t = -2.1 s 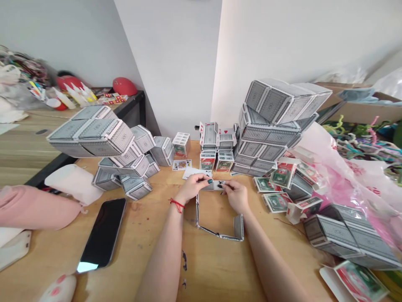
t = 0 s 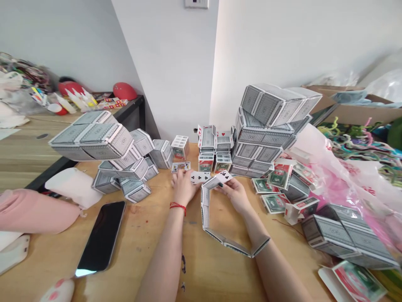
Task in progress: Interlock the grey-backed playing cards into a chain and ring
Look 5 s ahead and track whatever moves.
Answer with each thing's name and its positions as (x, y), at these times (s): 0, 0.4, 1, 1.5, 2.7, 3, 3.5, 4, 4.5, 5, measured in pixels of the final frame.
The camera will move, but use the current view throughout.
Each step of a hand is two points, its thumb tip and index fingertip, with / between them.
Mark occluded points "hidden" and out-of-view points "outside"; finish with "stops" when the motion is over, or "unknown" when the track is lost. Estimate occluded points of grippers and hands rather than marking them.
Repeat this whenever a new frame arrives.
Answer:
chain of grey-backed playing cards: (215, 237) (215, 232) (217, 233) (219, 233) (228, 259) (234, 239) (226, 241) (225, 239) stops
grey-backed clubs playing card: (199, 177) (199, 177) (199, 177) (196, 173) (197, 178) (199, 178) (204, 181) (206, 181) stops
left hand: (202, 182)/(193, 171) (201, 182)/(192, 172) (202, 183)/(192, 172) (195, 175)/(192, 172) (194, 176)/(196, 172) (198, 179)/(200, 176) (202, 181)/(205, 179) (202, 179)/(205, 176) (202, 179)/(204, 176) (205, 181)/(207, 178)
right hand: (222, 184)/(220, 177) (228, 183)/(229, 175) (233, 184)/(231, 182) (244, 207)/(256, 222) (222, 193)/(218, 186) (222, 189)/(217, 183) (221, 189)/(217, 184) (225, 191)/(219, 185) stops

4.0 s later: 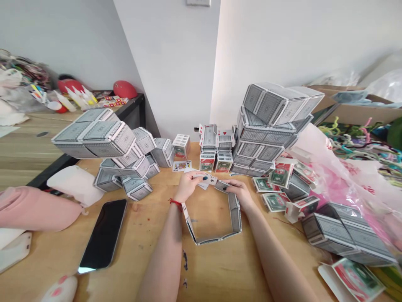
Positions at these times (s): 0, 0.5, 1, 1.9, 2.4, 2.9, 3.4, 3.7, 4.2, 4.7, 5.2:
left hand: (204, 178)/(207, 175) (203, 178)/(205, 175) (207, 179)/(209, 176) (206, 180)/(210, 179) (205, 181)/(209, 181) (206, 182)/(210, 182) (206, 181)/(211, 182) (206, 182)/(212, 182) (210, 181)/(213, 181) (206, 176)/(208, 175) (210, 178)/(213, 178)
right hand: (226, 190)/(220, 183) (226, 189)/(221, 183) (226, 189)/(221, 183) (223, 187)/(220, 183) (222, 183)/(217, 181) (221, 182)/(216, 186) (221, 183)/(217, 186) (221, 182)/(217, 185) (222, 181)/(221, 185) (224, 178)/(220, 185) (225, 178)/(223, 187)

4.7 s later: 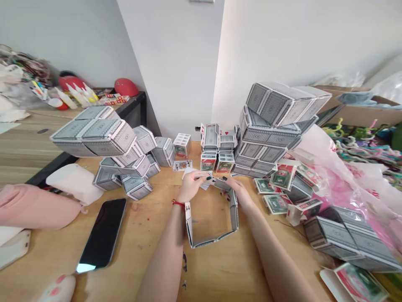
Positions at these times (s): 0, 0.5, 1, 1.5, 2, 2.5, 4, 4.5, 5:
chain of grey-backed playing cards: (225, 235) (222, 236) (223, 237) (227, 238) (231, 238) (227, 235) (224, 183) (222, 185) (221, 187)
grey-backed clubs playing card: (213, 180) (215, 181) (217, 181) (218, 183) (217, 183) (218, 183) (205, 179) (206, 181) (205, 183)
left hand: (207, 177)/(209, 176) (211, 178)/(214, 178) (214, 179)/(217, 179) (215, 180)/(219, 181) (213, 180)/(216, 179) (216, 180)/(218, 181) (214, 180)/(216, 166) (215, 182)/(217, 170) (216, 181)/(215, 173)
right hand: (225, 179)/(221, 186) (226, 179)/(224, 188) (226, 180)/(224, 184) (227, 181)/(223, 187) (228, 179)/(225, 188) (229, 179)/(224, 187) (224, 202)/(228, 169) (221, 202)/(224, 176) (217, 201)/(219, 175)

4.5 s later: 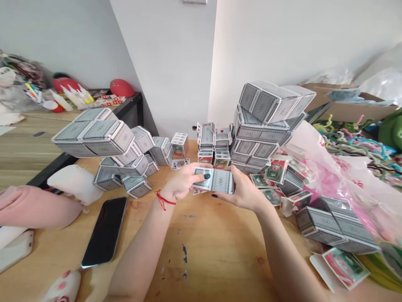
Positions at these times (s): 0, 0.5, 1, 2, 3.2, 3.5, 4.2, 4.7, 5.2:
chain of grey-backed playing cards: (218, 180) (216, 182) (222, 178) (224, 179) (249, 233) (238, 236) (224, 237) (247, 239) (245, 239)
grey-backed clubs playing card: (202, 177) (201, 179) (206, 173) (210, 173) (209, 171) (210, 174) (217, 175) (217, 180) (216, 180)
left hand: (211, 178)/(213, 167) (212, 177)/(211, 169) (214, 173)/(212, 176) (216, 170)/(209, 178) (208, 174)/(211, 169) (209, 176)/(214, 175) (217, 178)/(221, 170) (218, 177)/(222, 173) (217, 175)/(215, 180)
right hand: (217, 196)/(220, 172) (213, 195)/(214, 171) (218, 189)/(221, 168) (221, 190)/(221, 168) (221, 173)/(212, 178) (221, 172)/(214, 183) (223, 169)/(218, 182) (224, 172)/(215, 179) (220, 172)/(214, 188)

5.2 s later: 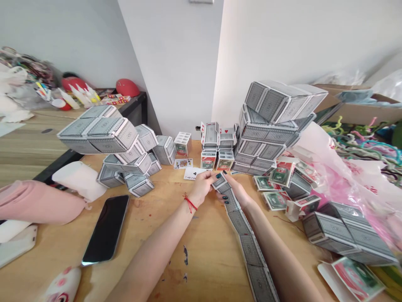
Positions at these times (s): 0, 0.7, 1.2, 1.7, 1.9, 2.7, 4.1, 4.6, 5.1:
chain of grey-backed playing cards: (249, 243) (251, 242) (235, 239) (221, 210) (221, 209) (217, 217) (187, 233) (202, 240) (212, 240)
grey-backed clubs playing card: (219, 181) (222, 180) (227, 171) (269, 163) (272, 164) hidden hidden hidden hidden
left hand: (221, 176)/(218, 181) (220, 177)/(224, 174) (219, 176)/(218, 168) (188, 168)/(192, 170) (179, 175)/(174, 177) (208, 172)/(213, 168) (215, 174)/(216, 174) (215, 176)/(214, 167) (215, 177)/(216, 174)
right hand: (224, 173)/(217, 189) (227, 170)/(219, 187) (233, 167)/(223, 174) (263, 164)/(262, 166) (268, 165)/(268, 169) (229, 178)/(224, 170) (237, 171)/(223, 173) (223, 175)/(222, 172) (226, 177)/(222, 174)

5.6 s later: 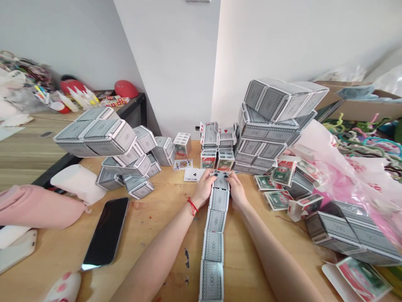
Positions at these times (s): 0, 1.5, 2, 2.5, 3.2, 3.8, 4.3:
chain of grey-backed playing cards: (214, 240) (215, 242) (213, 241) (200, 208) (198, 195) (202, 206) (202, 206)
two of clubs playing card: (194, 174) (194, 174) (194, 174) (194, 174) (194, 174) (204, 177) (203, 179)
left hand: (216, 177)/(218, 176) (217, 177)/(214, 183) (216, 175)/(212, 183) (219, 184)/(223, 173) (211, 186)/(211, 195) (202, 184)/(205, 171) (209, 186)/(208, 175)
right hand: (226, 178)/(223, 175) (223, 177)/(225, 185) (221, 178)/(224, 187) (248, 170)/(244, 176) (238, 179)/(230, 181) (241, 182)/(228, 186) (226, 179)/(222, 179)

